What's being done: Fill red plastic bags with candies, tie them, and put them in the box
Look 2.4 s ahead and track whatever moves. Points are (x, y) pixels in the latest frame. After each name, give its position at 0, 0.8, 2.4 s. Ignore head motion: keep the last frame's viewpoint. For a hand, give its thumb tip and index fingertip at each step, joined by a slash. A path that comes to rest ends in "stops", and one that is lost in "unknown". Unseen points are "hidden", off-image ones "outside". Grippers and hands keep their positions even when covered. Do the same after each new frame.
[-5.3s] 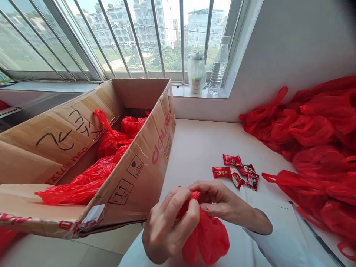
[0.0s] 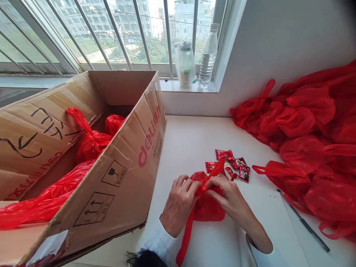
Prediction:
red plastic bag: (206, 199) (198, 211) (205, 199)
left hand: (199, 193)/(203, 188) (187, 196)/(198, 188) (223, 247)/(227, 229)
right hand: (208, 189)/(208, 194) (203, 191)/(195, 183) unknown

